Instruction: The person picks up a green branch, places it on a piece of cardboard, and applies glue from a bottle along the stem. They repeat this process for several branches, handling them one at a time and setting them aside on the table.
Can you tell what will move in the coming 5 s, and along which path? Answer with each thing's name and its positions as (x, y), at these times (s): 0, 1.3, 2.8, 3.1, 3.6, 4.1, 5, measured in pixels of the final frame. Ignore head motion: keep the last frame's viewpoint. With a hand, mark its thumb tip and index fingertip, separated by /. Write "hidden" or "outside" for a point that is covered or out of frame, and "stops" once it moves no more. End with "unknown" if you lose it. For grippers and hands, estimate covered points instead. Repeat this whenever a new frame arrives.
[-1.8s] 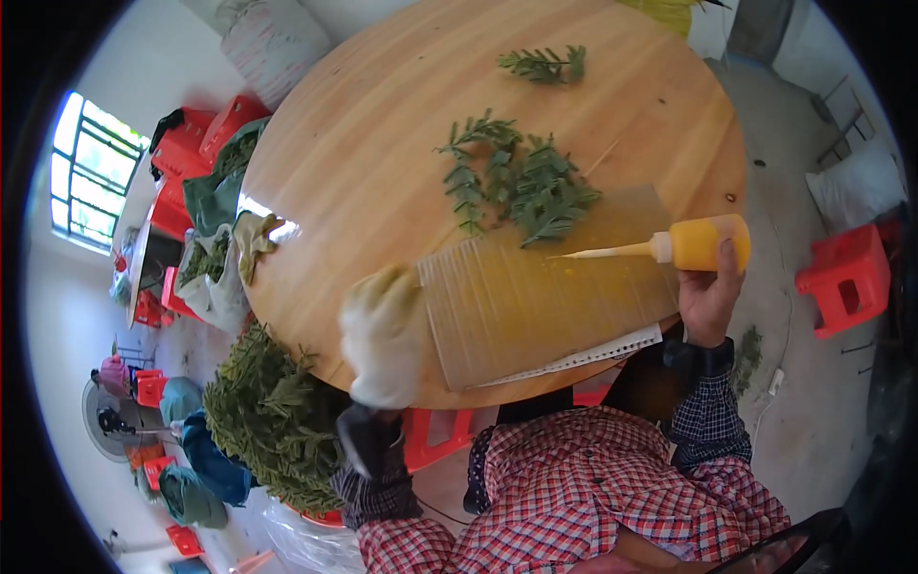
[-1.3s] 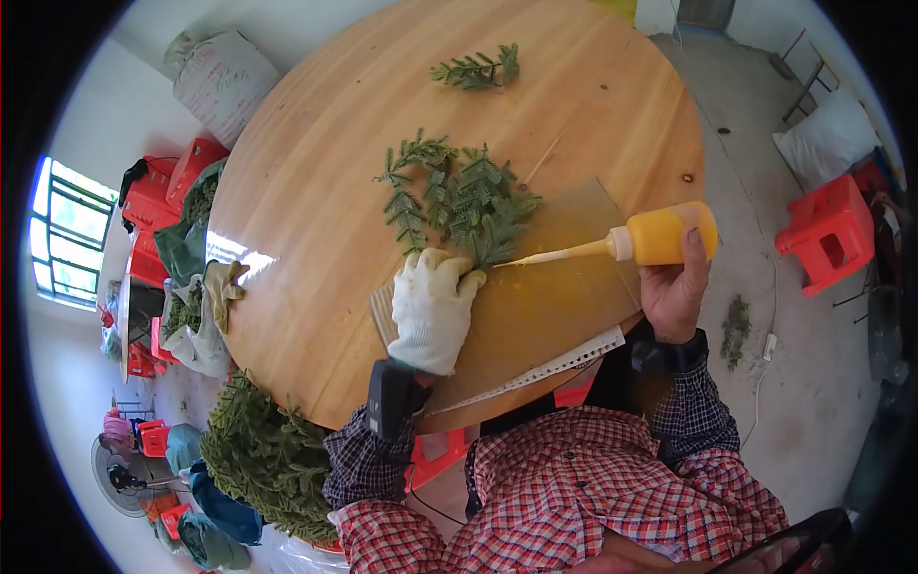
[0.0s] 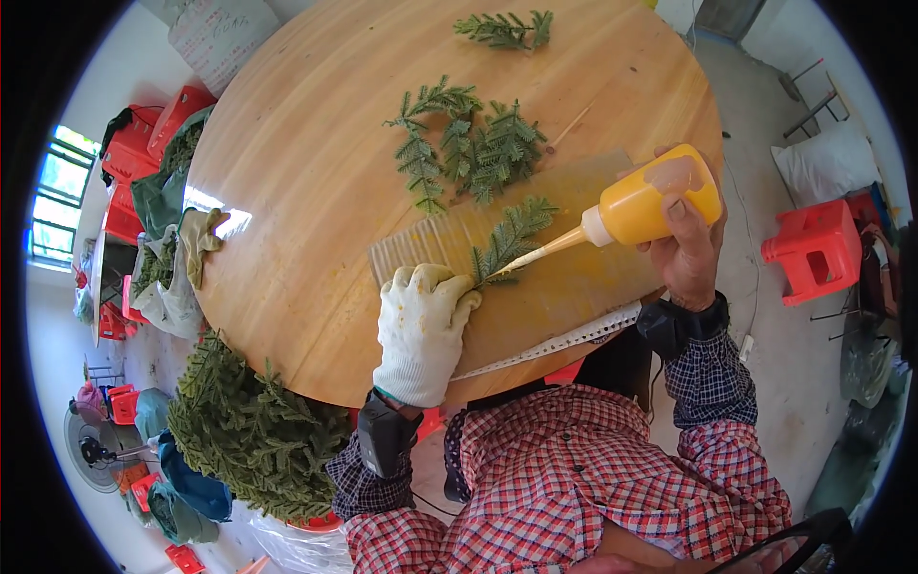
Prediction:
yellow glue bottle: (653, 201) (668, 195) (650, 182) (648, 180) (650, 174) (653, 168) (658, 162)
green fir sprig: (511, 240) (472, 285) (488, 265) (492, 267) (493, 264) (407, 268) (243, 282)
left hand: (473, 297)/(466, 286) (417, 343)/(422, 324) (471, 311)/(463, 278) (472, 313)/(466, 280) (468, 306)/(467, 275) unknown
right hand: (668, 198)/(663, 153) (693, 185)/(668, 143) (676, 169)/(652, 136) (669, 166)/(649, 137) (674, 162)/(647, 137) (673, 155)/(655, 132) (679, 150)/(667, 136)

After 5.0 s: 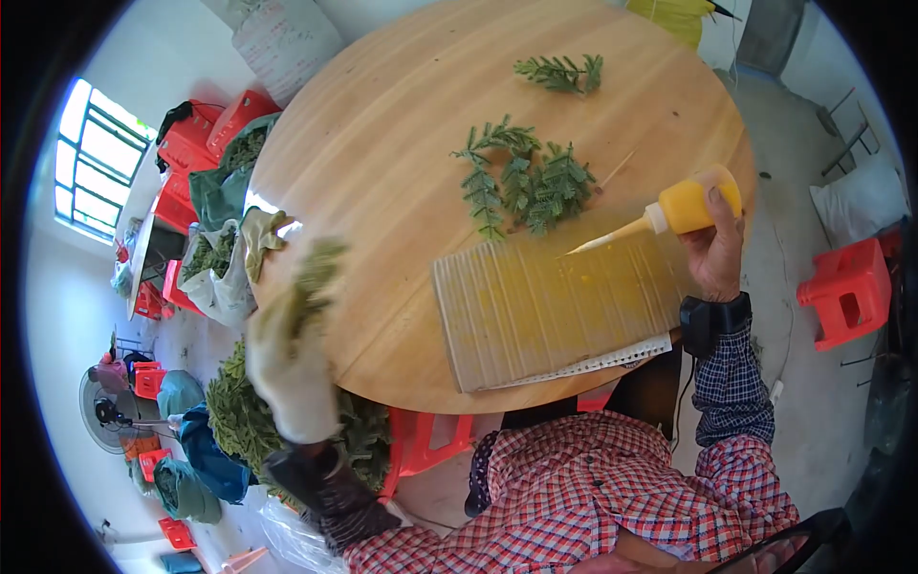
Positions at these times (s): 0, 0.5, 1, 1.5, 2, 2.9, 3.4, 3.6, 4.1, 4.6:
yellow glue bottle: (694, 202) (695, 199) (692, 205) (707, 201) (664, 208) (683, 253) (711, 274) (722, 284) (744, 311) (751, 324)
green fir sprig: (482, 198) (482, 198) (473, 187) (518, 271) (519, 294) (566, 333) (568, 332) (568, 333) (567, 338) (564, 344)
left hand: (308, 322)/(292, 293) (257, 335)/(242, 311) (476, 236)/(460, 237) (489, 327)/(490, 313) (500, 358)/(499, 348) (515, 355)/(510, 349) (514, 353)/(511, 346) (512, 354)/(510, 348) (508, 349)/(507, 343) (500, 348)/(499, 342)
right hand: (713, 192)/(703, 178) (713, 190)/(700, 181) (711, 196)/(697, 181) (736, 192)/(712, 172) (690, 196)/(664, 171) (703, 248)/(684, 204) (729, 275)/(719, 226) (740, 290)/(730, 235) (761, 318)/(752, 266) (760, 320)/(767, 285)

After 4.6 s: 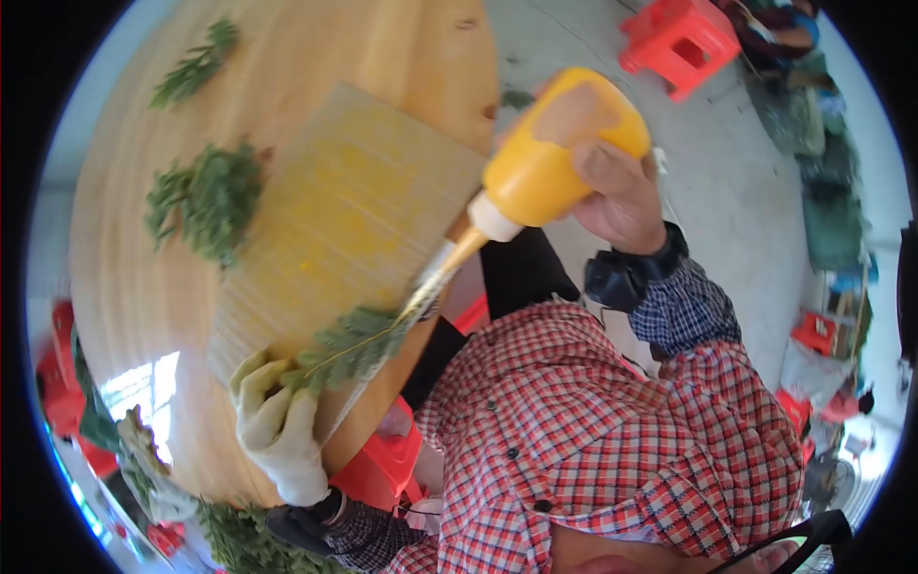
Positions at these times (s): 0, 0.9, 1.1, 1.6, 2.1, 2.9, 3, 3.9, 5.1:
yellow glue bottle: (559, 151) (599, 108) (523, 75) (446, 87) (452, 96) (471, 90) (472, 83) (320, 171) (430, 120)
green fir sprig: (349, 349) (348, 335) (344, 339) (189, 504) hidden hidden hidden hidden hidden
green fir sprig: (168, 197) (168, 197) (168, 197) (168, 197) (168, 197) (190, 291) (244, 312) (304, 312) (309, 317)
green fir sprig: (197, 227) (197, 227) (197, 227) (197, 227) (197, 227) (163, 249) (228, 256) (285, 249) (285, 249)
left hand: (309, 393)/(304, 388) (305, 385)/(299, 383) (309, 395)/(300, 391) (221, 548)/(214, 540) (183, 407)/(170, 401) (219, 343)/(218, 334) (243, 373)/(239, 362) (292, 362)/(282, 351) (288, 369)/(279, 357)
right hand: (567, 141)/(552, 84) (630, 94)/(580, 66) (561, 52)/(518, 41) (477, 63)/(449, 54) (479, 76)/(451, 66) (503, 63)/(463, 55) (510, 55)/(467, 47) (308, 174)/(307, 101) (433, 107)/(424, 61)

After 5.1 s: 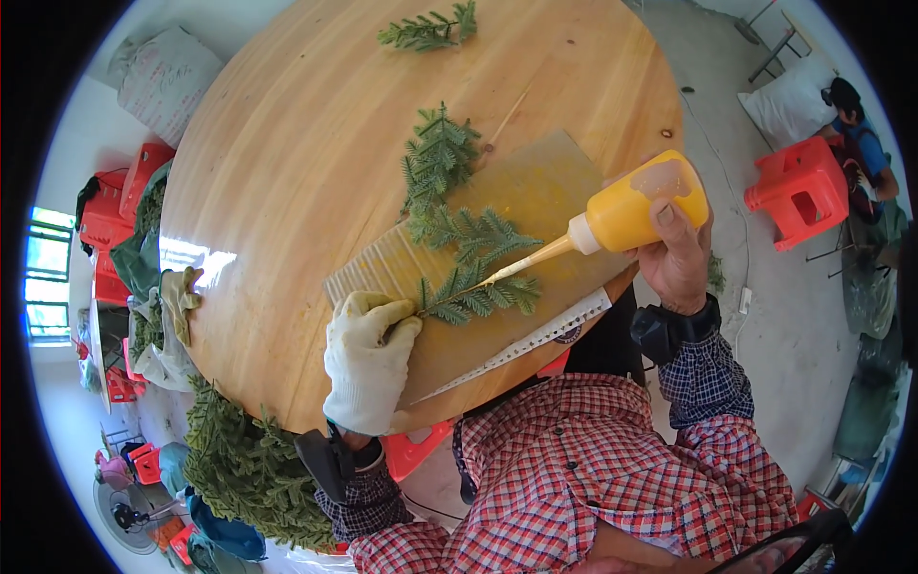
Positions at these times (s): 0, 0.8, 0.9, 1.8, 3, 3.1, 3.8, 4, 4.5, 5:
yellow glue bottle: (643, 205) (677, 228) (681, 242) (697, 274) (701, 196) (701, 196) (706, 202) (675, 191) (639, 194) (658, 194)
green fir sprig: (478, 294) (498, 290) (496, 291) (499, 290) (221, 384) (200, 393) hidden hidden hidden hidden
green fir sprig: (473, 232) (473, 232) (473, 232) (473, 232) (473, 232) (473, 232) (475, 234) (481, 233) (489, 236) (500, 235)
left hand: (414, 326)/(410, 312) (475, 312)/(461, 288) (476, 312)/(462, 288) (473, 311)/(460, 285) (240, 395)/(216, 385) (224, 409)/(202, 401) (424, 259)/(410, 229) (433, 253)/(418, 227) (438, 248)/(424, 228) (442, 270)/(427, 245)
right hand: (657, 202)/(649, 159) (700, 236)/(688, 179) (701, 252)/(692, 185) (712, 287)/(719, 226) (728, 196)/(708, 170) (727, 197)/(708, 171) (737, 205)/(715, 170) (707, 195)/(686, 159) (653, 192)/(658, 157) (686, 192)/(669, 158)

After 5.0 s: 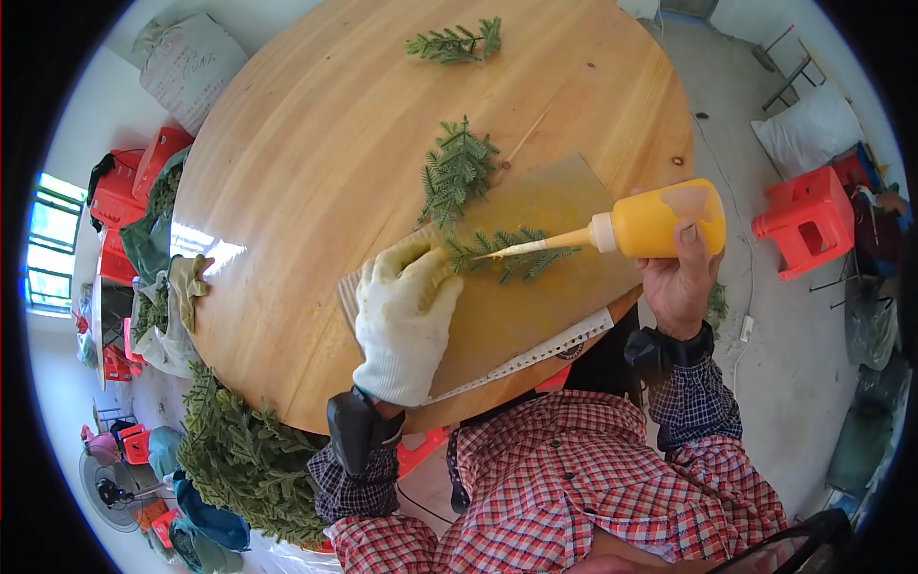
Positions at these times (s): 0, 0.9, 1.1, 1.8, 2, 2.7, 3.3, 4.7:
yellow glue bottle: (664, 221) (643, 227) (645, 229) (685, 254) (688, 256) (698, 249) (692, 248) (734, 273)
green fir sprig: (509, 253) (513, 250) (514, 250) (506, 250) (506, 250) (512, 248) (512, 248) (529, 254)
left hand: (451, 282)/(438, 257) (464, 269)/(454, 253) (466, 269)/(455, 253) (459, 271)/(448, 250) (459, 273)/(450, 252) (493, 292)/(496, 265) (494, 292)/(495, 266) (493, 286)/(500, 247)
right hand: (690, 221)/(676, 187) (653, 233)/(670, 190) (653, 231)/(670, 190) (700, 260)/(709, 215) (708, 260)/(711, 218) (722, 255)/(715, 211) (706, 250)/(714, 218) (754, 279)/(754, 238)

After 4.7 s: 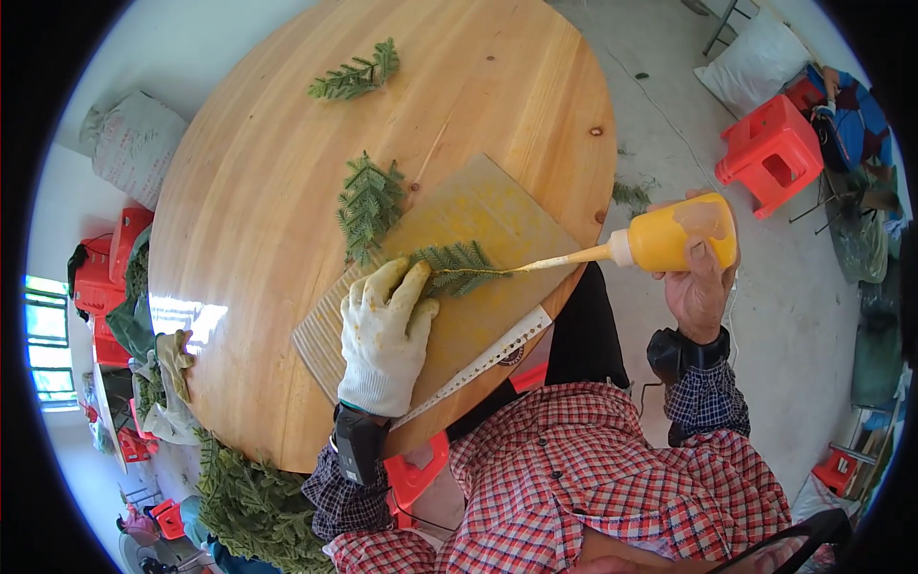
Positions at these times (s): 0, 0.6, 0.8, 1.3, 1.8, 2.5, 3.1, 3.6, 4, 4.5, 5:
yellow glue bottle: (678, 235) (625, 175) (604, 176) (584, 186) (596, 187) (630, 189) (590, 194) (544, 205) (576, 193) (616, 193) (638, 199)
green fir sprig: (452, 268) (429, 282) (324, 333) hidden hidden hidden hidden hidden hidden hidden hidden
green fir sprig: (369, 205) (369, 205) (369, 205) (369, 205) (372, 204) (413, 305) (423, 282) stops
left hand: (427, 306)/(423, 268) (400, 327)/(400, 302) (317, 384)/(306, 361) (182, 480)/(170, 474) (372, 241)/(360, 235) (371, 310)/(381, 309) (399, 333)/(390, 318) (405, 333)/(399, 316) (403, 334)/(396, 316) (404, 333)/(395, 316) (395, 337)/(388, 320)
right hand: (700, 237)/(695, 191) (656, 169)/(634, 153) (632, 166)/(613, 153) (614, 180)/(596, 164) (626, 179)/(605, 164) (663, 179)/(641, 164) (624, 189)/(598, 159) (552, 205)/(556, 159) (587, 188)/(589, 153) (640, 186)/(628, 152) (660, 194)/(645, 164)

